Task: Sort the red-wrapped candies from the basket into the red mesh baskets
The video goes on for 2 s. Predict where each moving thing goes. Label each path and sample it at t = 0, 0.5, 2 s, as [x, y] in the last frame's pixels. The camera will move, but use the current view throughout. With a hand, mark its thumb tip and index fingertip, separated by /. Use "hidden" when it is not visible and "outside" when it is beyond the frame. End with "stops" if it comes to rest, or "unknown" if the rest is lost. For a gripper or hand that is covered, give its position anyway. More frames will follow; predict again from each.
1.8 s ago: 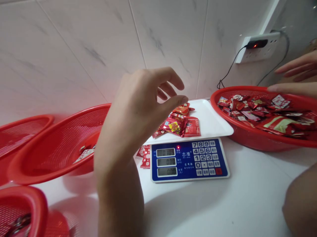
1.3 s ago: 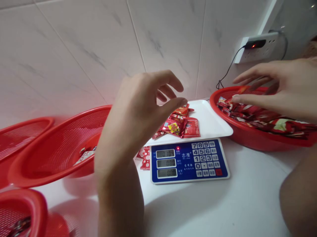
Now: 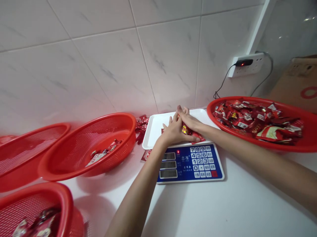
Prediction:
bunch of red and yellow candies: [185, 130] [184, 129] [170, 131]
left hand: [198, 140]/[187, 111] [194, 138]/[190, 119] [174, 143]/[171, 120]
right hand: [176, 104]/[179, 108] [178, 104]/[193, 99] [167, 119]/[167, 119]

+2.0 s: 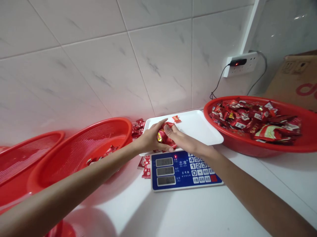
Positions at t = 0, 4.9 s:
bunch of red and yellow candies: [166, 136] [113, 138]
small orange-red candy: [176, 119] [177, 135]
left hand: [171, 148]/[168, 123] [122, 124]/[120, 127]
right hand: [162, 124]/[163, 123] [183, 134]/[180, 135]

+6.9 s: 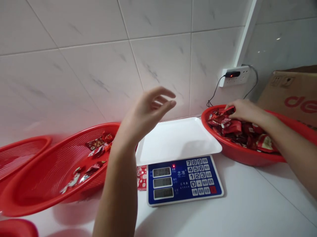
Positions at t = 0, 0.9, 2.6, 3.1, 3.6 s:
bunch of red-wrapped candies: [218, 123] [174, 139] [175, 142] stops
handful of dark red candy packets: hidden hidden [223, 121] [206, 122] [188, 122]
left hand: [176, 104]/[176, 100] [160, 139]/[162, 129] [156, 134]/[156, 126] [161, 133]/[161, 125] [161, 133]/[160, 124]

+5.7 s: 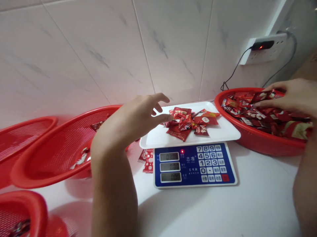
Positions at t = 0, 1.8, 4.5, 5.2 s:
bunch of red-wrapped candies: [187, 123] [195, 116] [190, 118] [184, 98]
left hand: [169, 116]/[169, 105] [200, 132]/[197, 106] [190, 137]/[187, 117] [192, 117]/[185, 82]
right hand: [243, 104]/[256, 98] [198, 88]/[179, 98] [188, 129]/[183, 115] [179, 108]/[177, 95]

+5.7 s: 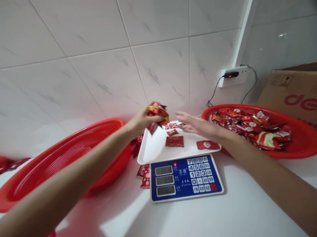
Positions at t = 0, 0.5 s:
bunch of red-wrapped candies: [157, 115] [89, 161]
left hand: [163, 119]/[160, 109] [101, 151]/[100, 154]
right hand: [176, 125]/[174, 116] [172, 152]/[178, 121]

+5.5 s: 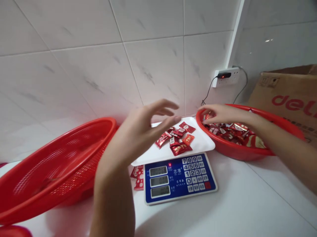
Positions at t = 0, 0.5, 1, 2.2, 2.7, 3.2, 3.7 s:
handful of red candy packets: hidden hidden [235, 95] [179, 117] [184, 115] [196, 101] [197, 101]
single red candy packet: hidden hidden hidden hidden [178, 235] [153, 152] [153, 152]
left hand: [181, 120]/[179, 115] [163, 136]/[159, 136] [158, 131]/[153, 130] outside/[203, 230] [171, 235]/[180, 236] [158, 127]/[156, 119] unknown

